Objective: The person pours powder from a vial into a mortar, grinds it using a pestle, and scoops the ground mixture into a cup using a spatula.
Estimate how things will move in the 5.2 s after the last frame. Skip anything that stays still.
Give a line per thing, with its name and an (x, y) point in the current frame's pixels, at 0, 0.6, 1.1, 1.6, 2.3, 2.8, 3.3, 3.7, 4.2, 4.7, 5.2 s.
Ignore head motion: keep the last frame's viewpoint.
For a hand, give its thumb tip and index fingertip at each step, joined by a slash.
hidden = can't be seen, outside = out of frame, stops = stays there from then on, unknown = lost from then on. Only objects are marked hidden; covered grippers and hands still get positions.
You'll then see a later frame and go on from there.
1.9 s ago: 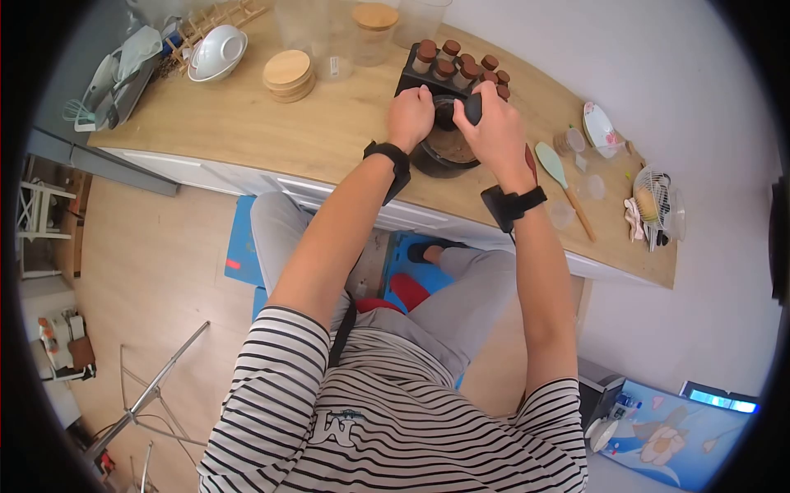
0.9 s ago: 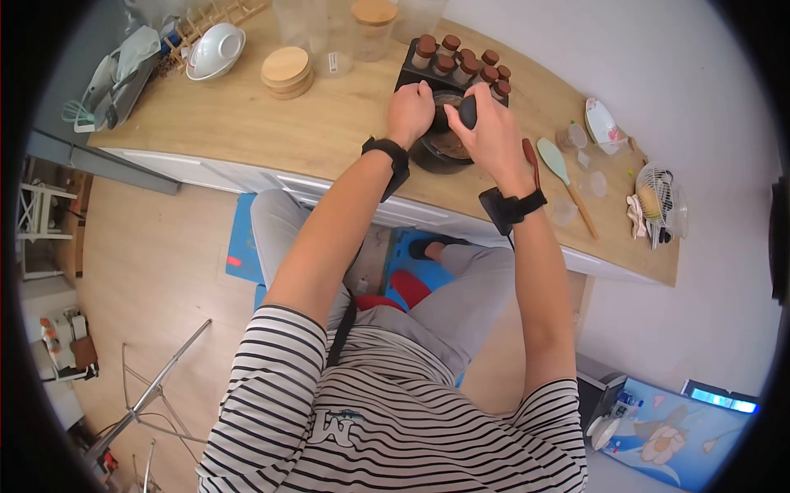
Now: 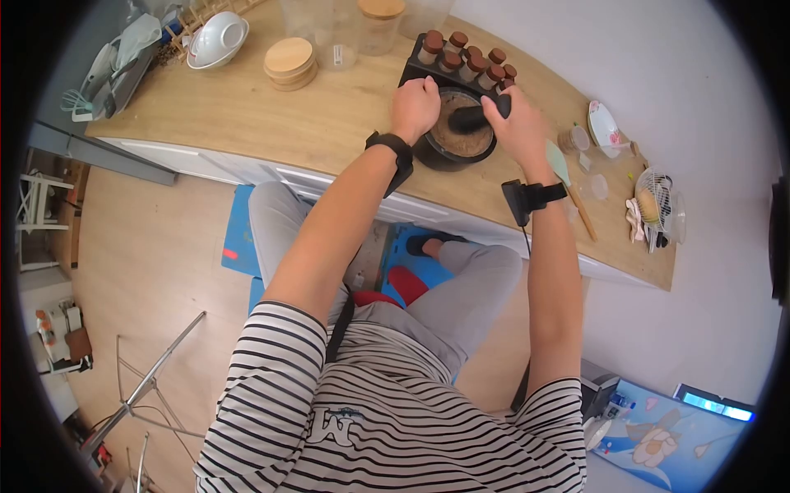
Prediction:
black pestle: (479, 115) (478, 123) (468, 137) (455, 139) (463, 110) (450, 119) (438, 127) (474, 125) (456, 116) (466, 129) (472, 115)
left hand: (431, 78)/(432, 93) (432, 77)/(432, 93) (429, 78)/(429, 94) (430, 79)/(430, 93) (431, 77)/(432, 93) (430, 77)/(432, 93) (431, 79)/(431, 95) (440, 75)/(436, 82) (469, 106)/(457, 92) (476, 124)/(476, 118) (482, 123)/(488, 100)
right hand: (483, 100)/(503, 99) (481, 112)/(501, 107) (463, 131)/(484, 123) (454, 136)/(476, 130) (456, 106)/(479, 98) (445, 116)/(465, 103) (438, 130)/(459, 111) (465, 122)/(488, 111) (496, 122)/(506, 119) (494, 133)/(493, 134) (504, 110)/(509, 120)

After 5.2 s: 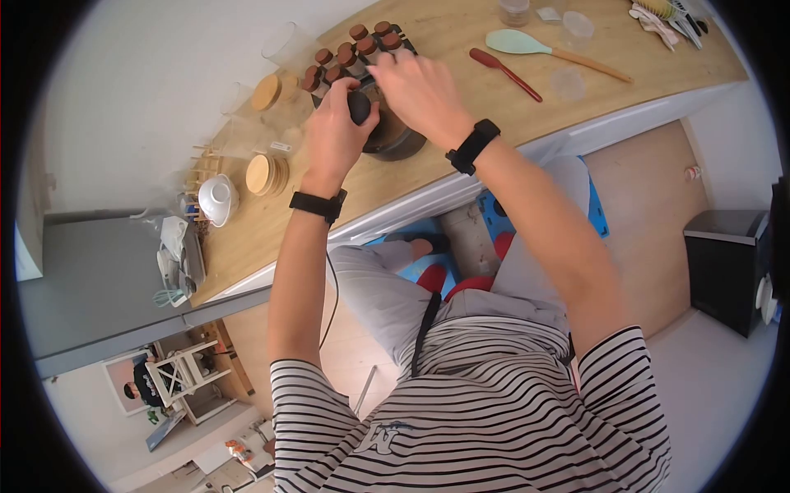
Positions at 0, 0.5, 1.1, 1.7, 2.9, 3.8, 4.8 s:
black pestle: (359, 108) (344, 119) (348, 105) (356, 99) (333, 103) (369, 121) (396, 100)
left hand: (376, 103)/(356, 86) (366, 117)/(351, 99) (371, 109)/(356, 83) (379, 102)/(363, 76) (351, 103)/(337, 81) (344, 90)/(353, 89) (353, 101)/(353, 91)
right hand: (372, 79)/(393, 76) (340, 132)/(353, 103) (345, 115)/(367, 88) (353, 103)/(372, 80) (330, 113)/(347, 84) (359, 125)/(363, 100) (380, 102)/(395, 81)

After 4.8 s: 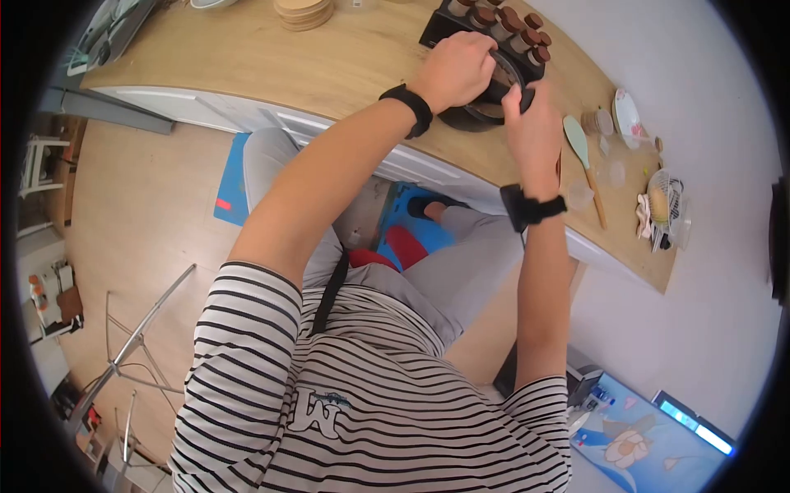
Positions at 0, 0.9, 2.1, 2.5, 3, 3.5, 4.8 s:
black pestle: (513, 95) (517, 60) (531, 78) (497, 64) (498, 68) (493, 65) (504, 71)
left hand: (488, 55)/(491, 47) (474, 47)/(488, 40) (463, 40)/(476, 37) unknown
right hand: (508, 83)/(526, 84) (514, 55)/(536, 55) (533, 66)/(552, 71) (498, 45)/(520, 49) (504, 51)/(524, 56) (495, 52)/(517, 54) (511, 59)/(531, 63)

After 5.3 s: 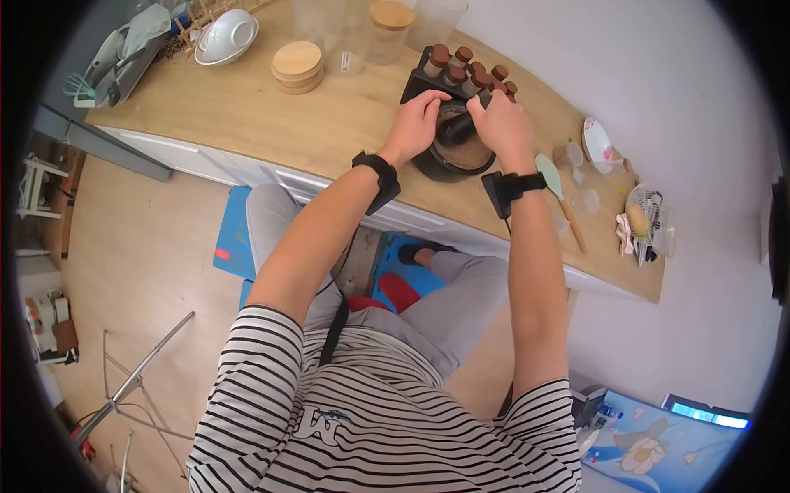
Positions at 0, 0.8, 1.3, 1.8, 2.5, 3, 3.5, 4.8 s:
black pestle: (465, 122) (471, 128) (470, 132) (461, 146) (468, 129) (470, 129) (468, 146) (483, 133)
left hand: (438, 99)/(447, 98) (468, 135)/(469, 114) (469, 141)/(471, 119) (444, 93)/(450, 91) (445, 98)/(453, 100) (444, 97)/(453, 100) (442, 95)/(447, 97) (442, 94)/(446, 96)
right hand: (473, 100)/(494, 103) (457, 116)/(480, 115) (460, 120)/(484, 121) (460, 138)/(482, 134) (470, 121)/(492, 118) (475, 116)/(494, 114) (465, 135)/(487, 128) (493, 120)/(508, 122)

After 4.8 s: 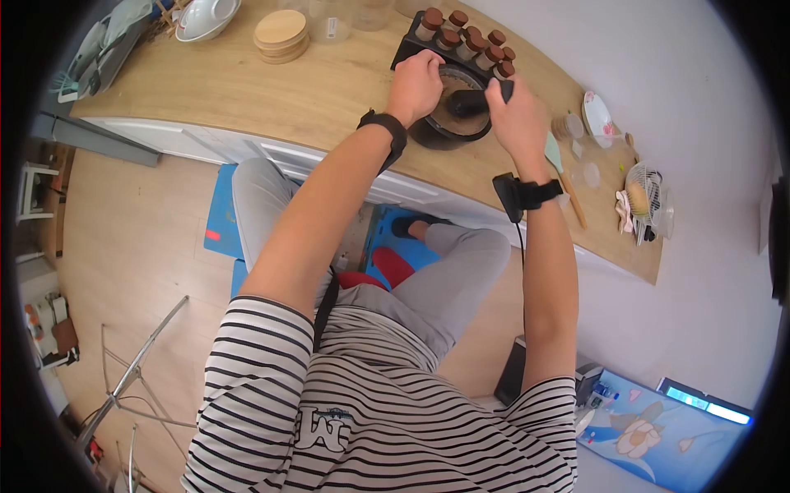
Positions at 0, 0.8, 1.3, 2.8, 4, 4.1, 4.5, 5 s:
black pestle: (479, 99) (478, 106) (484, 110) (467, 93) (465, 81) (455, 86) (467, 97) (463, 82)
right hand: (490, 84)/(506, 88) (489, 93)/(507, 93) (490, 100)/(507, 100) (473, 75)/(492, 78) (467, 65)/(487, 66) (453, 74)/(476, 70) (472, 90)/(494, 89) (472, 83)/(492, 87)

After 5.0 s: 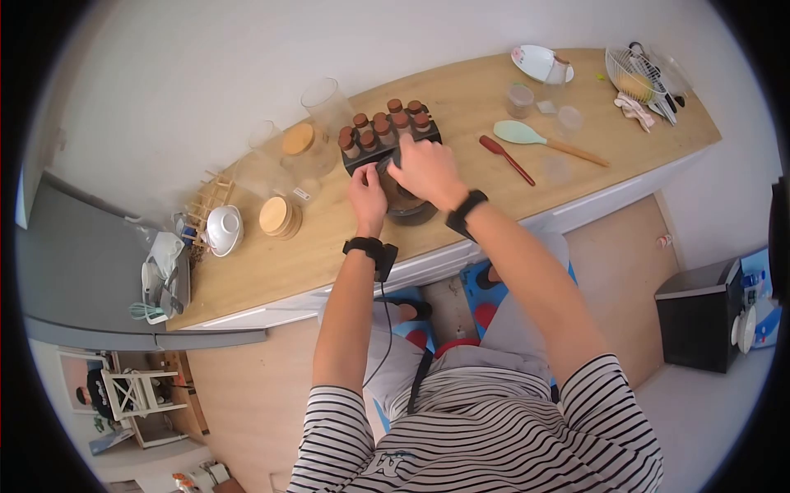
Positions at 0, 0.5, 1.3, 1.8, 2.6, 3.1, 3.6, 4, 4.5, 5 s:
black pestle: (399, 161) (395, 198) (301, 252) (322, 233) (407, 199) (398, 199) (398, 199) (398, 199) hidden hidden
small red spatula: (509, 158) (509, 158) (509, 158) (509, 158) (509, 158) (508, 149) (421, 163) (417, 171) (410, 174) (408, 174)
right hand: (394, 164)/(411, 152) (418, 186)/(432, 172) (430, 194)/(449, 181) (436, 191)/(452, 185) (474, 183)/(494, 183) (510, 164)/(521, 163) (441, 176)/(433, 164) (445, 190)/(430, 172) (408, 184)/(407, 175) (405, 177)/(407, 172)

